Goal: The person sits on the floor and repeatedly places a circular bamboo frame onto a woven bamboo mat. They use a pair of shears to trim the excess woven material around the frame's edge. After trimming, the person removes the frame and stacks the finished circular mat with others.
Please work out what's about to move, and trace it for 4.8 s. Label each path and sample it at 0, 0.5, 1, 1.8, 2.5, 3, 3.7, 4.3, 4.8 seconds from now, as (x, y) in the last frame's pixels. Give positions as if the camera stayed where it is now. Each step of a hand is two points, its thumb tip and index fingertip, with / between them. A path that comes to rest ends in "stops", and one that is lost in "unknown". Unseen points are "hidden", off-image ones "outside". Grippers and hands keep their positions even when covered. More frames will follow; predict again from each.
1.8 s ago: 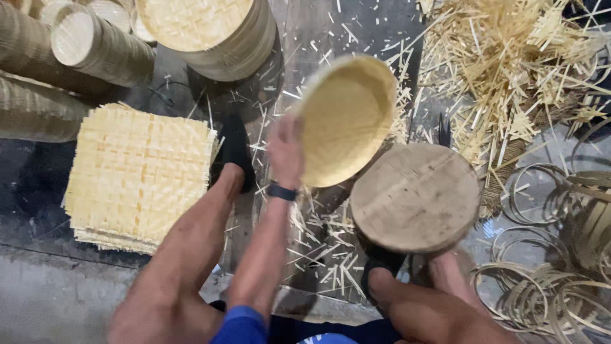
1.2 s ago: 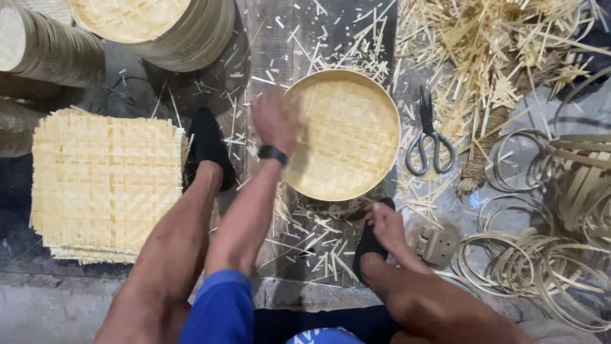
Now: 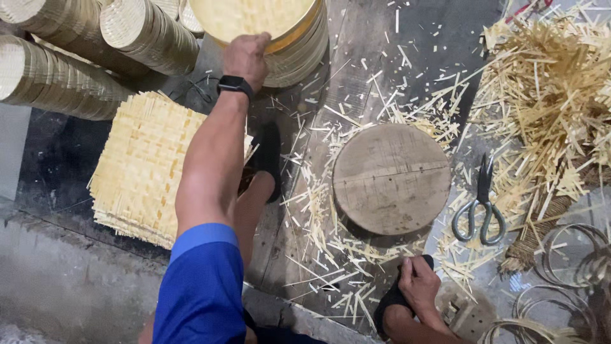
round woven bamboo tray: (254, 5) (256, 11) (245, 29) stops
woven bamboo mat: (148, 162) (148, 162) (166, 164) (396, 199) (391, 181) (427, 197) (374, 179) (374, 175) (395, 192)
left hand: (259, 49)/(269, 40) (263, 56)/(272, 47) (233, 194)/(207, 175) (369, 262)/(372, 253) (331, 173)/(327, 171) (389, 239)/(391, 236) (326, 177)/(318, 172) (331, 173)/(309, 147) (361, 170)/(349, 145)
right hand: (407, 258)/(407, 262) (406, 259)/(407, 264) (404, 259)/(406, 266) (445, 220)/(441, 218) (391, 221)/(407, 195) (384, 217)/(393, 189) (505, 237)/(529, 229) outside outside

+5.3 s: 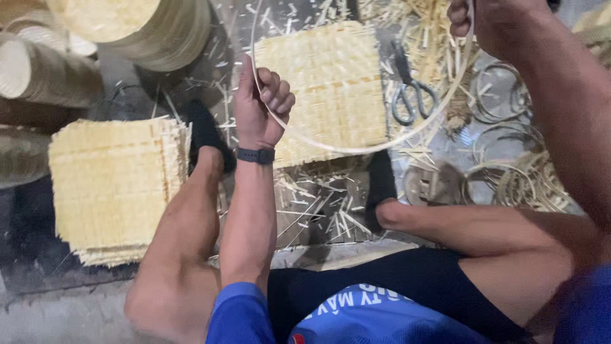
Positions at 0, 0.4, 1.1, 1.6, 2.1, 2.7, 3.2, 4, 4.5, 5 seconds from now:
bamboo hoop: (363, 53) (359, 69) (312, 51) (373, 146) (384, 150) (310, 100) (307, 73) (312, 93) (317, 98) (317, 102)
left hand: (241, 63)/(263, 88) (243, 84)/(254, 107) (216, 86)/(232, 101) (276, 62)/(309, 116) (278, 78)/(313, 114) (216, 76)/(230, 93) (225, 94)/(237, 93) (261, 111)/(255, 107) (267, 120)/(263, 120) (268, 122)/(262, 123)
right hand: outside outside/(451, 19) (341, 143)/(336, 112) (289, 105)/(300, 96) (300, 111)/(309, 93) (387, 42)/(373, 57) (381, 63)/(380, 60) (363, 84)/(368, 80) (366, 89)/(371, 86) (368, 89)/(371, 89)

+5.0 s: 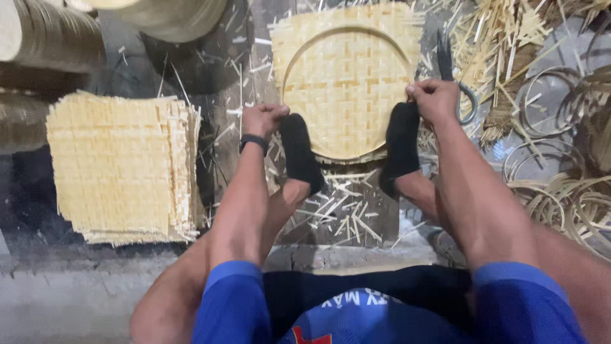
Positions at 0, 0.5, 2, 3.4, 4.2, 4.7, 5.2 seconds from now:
woven bamboo mat: (346, 84) (358, 85) (345, 97) (345, 101) (338, 104) (403, 48) (409, 59)
bamboo hoop: (347, 94) (361, 89) (348, 89) (345, 108) (342, 107) (366, 108) (372, 110)
left hand: (285, 110)/(278, 110) (346, 22)/(344, 21) (337, 18)/(328, 35) (285, 111)/(269, 108) (273, 95)/(279, 93) (284, 95)/(309, 96) (347, 113)/(333, 85)
right hand: (411, 86)/(414, 86) (321, 158)/(317, 133) (389, 28)/(388, 46) (379, 84)/(386, 67) (413, 80)/(397, 92) (445, 88)/(423, 89) (371, 102)/(363, 65)

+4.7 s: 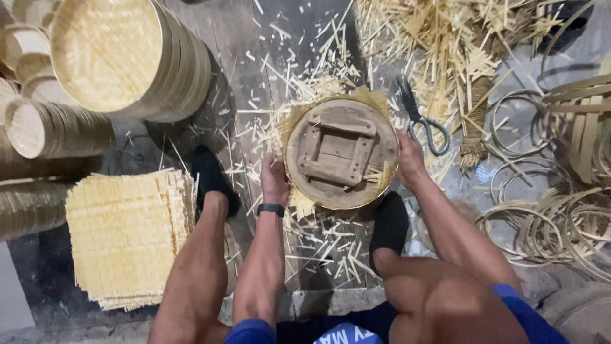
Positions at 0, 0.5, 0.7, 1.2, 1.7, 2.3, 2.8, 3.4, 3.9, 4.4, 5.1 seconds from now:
round wooden mold: (341, 153) (343, 154) (350, 157) (341, 159) (337, 160) (335, 155) stops
woven bamboo mat: (368, 97) (372, 104) (386, 113) (404, 146) (391, 148) (389, 170) (387, 174) (366, 202) (336, 210) (338, 100) (290, 198)
bamboo hoop: (341, 153) (343, 154) (350, 157) (341, 159) (337, 160) (335, 155) stops
large metal shears: (418, 118) (418, 118) (418, 118) (418, 118) (419, 121) (409, 155) (386, 135) (394, 134) (404, 142) (402, 140) (386, 131)
left hand: (268, 152)/(292, 149) (323, 159)/(307, 138) (317, 162)/(302, 139) (326, 175)/(298, 147) (362, 149)/(322, 133) (371, 163)/(346, 128) (369, 166)/(345, 128) (355, 184)/(357, 140) (359, 178)/(349, 142) (367, 177)/(341, 147) (358, 193)/(347, 152)
right hand: (404, 126)/(388, 129) (341, 148)/(326, 119) (351, 150)/(339, 121) (349, 159)/(344, 130) (419, 142)/(442, 124) (409, 164)/(421, 150) (398, 139)/(410, 126) (401, 136)/(409, 132) (408, 146)/(414, 131) (404, 147)/(412, 130) (403, 133)/(410, 127)

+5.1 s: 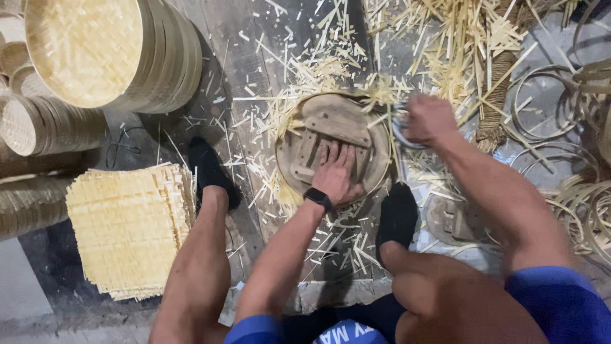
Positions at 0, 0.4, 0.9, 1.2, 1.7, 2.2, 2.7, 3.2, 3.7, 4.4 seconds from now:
round wooden mold: (333, 148) (336, 150) (335, 153) (333, 154) (332, 162) (330, 159) (327, 157) (329, 150) (332, 153) (336, 156)
woven bamboo mat: (289, 194) (282, 183) (274, 166) (271, 150) (276, 132) (285, 112) (303, 98) (329, 88) (355, 96) hidden
bamboo hoop: (333, 148) (336, 150) (335, 153) (333, 154) (332, 162) (330, 159) (327, 157) (329, 150) (332, 153) (336, 156)
large metal shears: (393, 113) (387, 110) (387, 109) (391, 113) (378, 113) (379, 112) (384, 123) (393, 127) (402, 126) (383, 113)
left hand: (363, 187)/(351, 143) (346, 192)/(353, 153) (375, 154)/(332, 124) (367, 168)/(338, 129) (363, 185)/(347, 136) (348, 194)/(351, 146) (366, 150)/(328, 131) (366, 167)/(335, 135) (357, 184)/(344, 146) (340, 182)/(351, 159)
right hand: (414, 120)/(422, 113) (413, 124)/(423, 115) (409, 122)/(417, 108) (399, 133)/(417, 112) (393, 127)/(407, 102) (397, 129)/(410, 112) (397, 128)/(409, 111) (405, 121)/(413, 105) (406, 123)/(414, 114) (403, 122)/(415, 102)

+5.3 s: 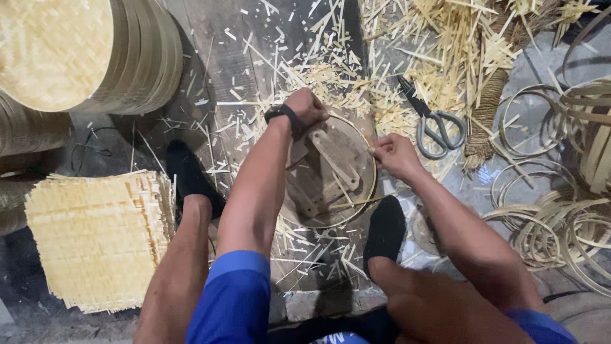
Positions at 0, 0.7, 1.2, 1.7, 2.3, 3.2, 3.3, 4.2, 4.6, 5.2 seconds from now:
round wooden mold: (323, 168) (317, 161) (315, 172) (315, 169) (319, 158) (350, 169) (371, 171) (372, 160) (372, 160) hidden
woven bamboo mat: hidden hidden hidden hidden hidden (330, 154) (342, 157) (300, 140) (327, 156) (327, 133)
bamboo hoop: (321, 168) (317, 162) (315, 172) (314, 170) (319, 158) (335, 157) (345, 161) (300, 140) (327, 156) (327, 133)
left hand: (325, 115)/(324, 111) (274, 123)/(269, 131) (263, 157)/(258, 161) (274, 195)/(277, 202) (327, 206)/(327, 209) (307, 209)/(291, 183) (312, 203)/(297, 175) (223, 124)/(235, 137) (294, 142)/(275, 131) (335, 204)/(351, 187)
right hand: (371, 153)/(376, 149) (422, 105)/(425, 98) (381, 193)/(379, 190) (366, 175)/(368, 169) (364, 170)/(367, 182) (367, 147)/(346, 142) (411, 153)/(379, 137) (398, 171)/(381, 171) (393, 165)/(398, 162) (400, 174)/(400, 173)

